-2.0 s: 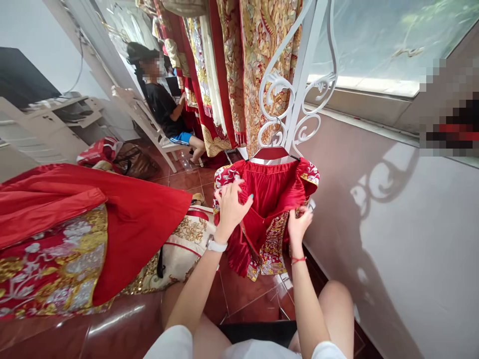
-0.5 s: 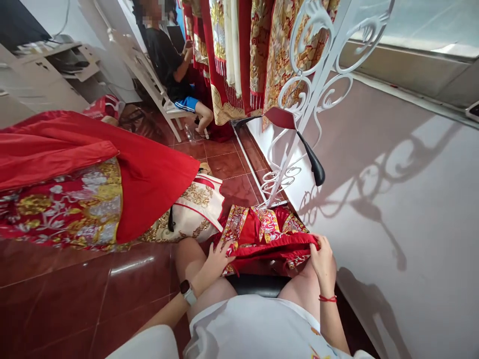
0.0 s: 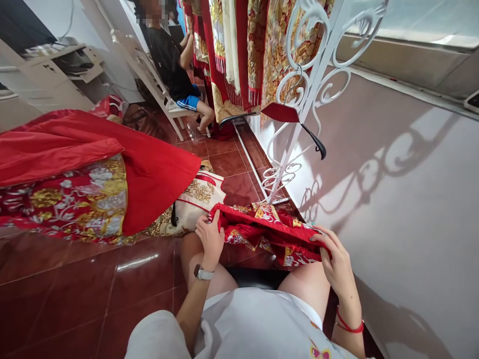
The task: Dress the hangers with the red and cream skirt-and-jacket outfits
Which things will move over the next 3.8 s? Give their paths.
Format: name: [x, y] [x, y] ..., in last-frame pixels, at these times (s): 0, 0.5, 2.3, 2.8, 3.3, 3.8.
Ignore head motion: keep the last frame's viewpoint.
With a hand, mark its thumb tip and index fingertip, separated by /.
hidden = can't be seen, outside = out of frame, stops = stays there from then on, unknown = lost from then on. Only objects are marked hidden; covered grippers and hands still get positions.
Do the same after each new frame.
red embroidered skirt: [268, 234] [265, 236] [273, 183] [282, 188] [285, 185] [287, 176]
red and black hanger: [281, 113] [281, 113] [289, 112] stops
left hand: [219, 227]/[216, 212] [218, 221]/[221, 201] [242, 121]/[250, 116] [256, 125]/[264, 121] stops
right hand: [323, 246]/[310, 241] [322, 255]/[305, 247] [319, 146]/[318, 127] [333, 157]/[340, 139] [349, 148]/[338, 144] unknown

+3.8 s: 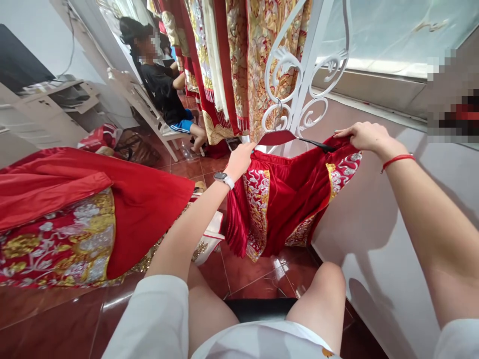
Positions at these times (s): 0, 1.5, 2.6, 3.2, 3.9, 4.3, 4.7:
red embroidered skirt: [281, 197] [269, 195] [267, 197] [268, 191] [268, 194] stops
left hand: [245, 154]/[254, 149] [255, 225]/[252, 210] [261, 244]/[262, 241] [259, 242]/[262, 239] [258, 240]/[261, 236] [258, 234]/[261, 230] [258, 227]/[260, 227]

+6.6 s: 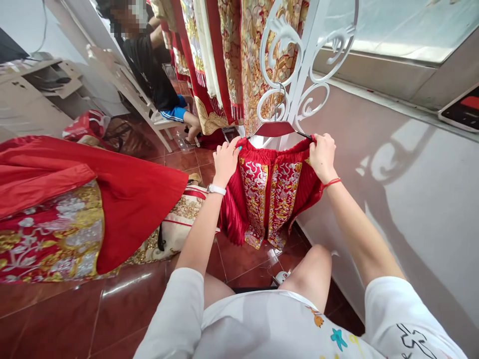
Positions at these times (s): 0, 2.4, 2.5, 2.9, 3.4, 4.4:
left hand: [238, 148]/[238, 138] [281, 219]/[278, 234] [282, 227]/[279, 242] [223, 159]/[227, 155] [238, 134]/[235, 143] [279, 200]/[277, 208]
right hand: [314, 144]/[308, 143] [269, 165]/[271, 167] [269, 154]/[273, 155] [264, 168]/[273, 167] [267, 171]/[276, 170] [267, 174]/[275, 174]

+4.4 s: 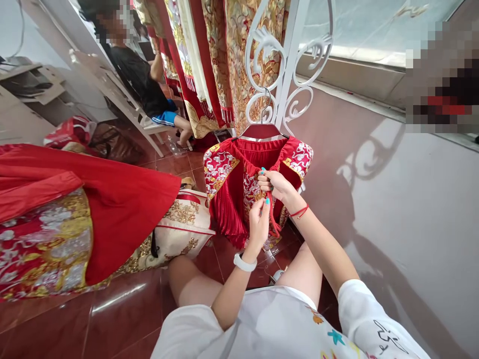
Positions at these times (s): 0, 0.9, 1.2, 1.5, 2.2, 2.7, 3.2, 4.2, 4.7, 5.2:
left hand: [271, 198]/[270, 207] [268, 190]/[263, 198] [264, 175]/[260, 187] [266, 179]/[259, 189] [261, 169]/[260, 182] [259, 166]/[269, 166] [264, 161]/[268, 165] [242, 162]/[233, 166] [196, 183]/[189, 196] [198, 193]/[193, 203]
right hand: [259, 174]/[267, 174] [252, 164]/[260, 165] unknown

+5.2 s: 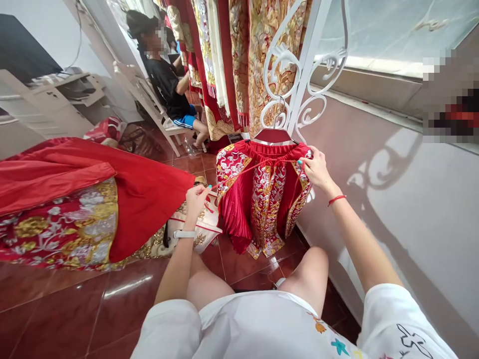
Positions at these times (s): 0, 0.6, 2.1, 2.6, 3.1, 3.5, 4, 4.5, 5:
left hand: [211, 190]/[206, 199] [267, 167]/[266, 165] [256, 164]/[253, 172] [267, 164]/[274, 150] [277, 165]/[283, 160] [276, 164]/[278, 166] [257, 161]/[261, 166] [264, 158]/[263, 160] [255, 167]/[260, 162]
right hand: [299, 162]/[296, 165] [298, 166]/[295, 168] [301, 152]/[290, 159] [275, 160]/[281, 165] [275, 164]/[282, 172] [275, 163]/[278, 167] [298, 156]/[296, 162] [296, 150]/[295, 162] [294, 162]/[299, 168]

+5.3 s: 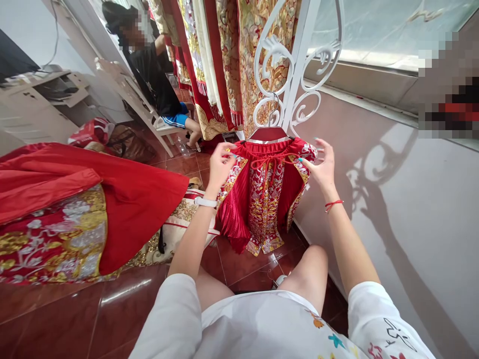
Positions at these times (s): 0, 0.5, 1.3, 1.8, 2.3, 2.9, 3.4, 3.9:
left hand: [234, 158]/[235, 147] [222, 147]/[222, 155] [222, 141]/[220, 144] [259, 180]/[256, 176] [239, 178]/[236, 176] [229, 238]/[230, 242] [233, 246]/[230, 247] [233, 169]/[225, 148]
right hand: [298, 157]/[308, 143] [311, 151]/[307, 152] [310, 153]/[305, 156] [279, 177]/[282, 170] [293, 180]/[293, 179] [293, 217]/[290, 215] [290, 228]/[286, 231] [302, 162]/[311, 147]

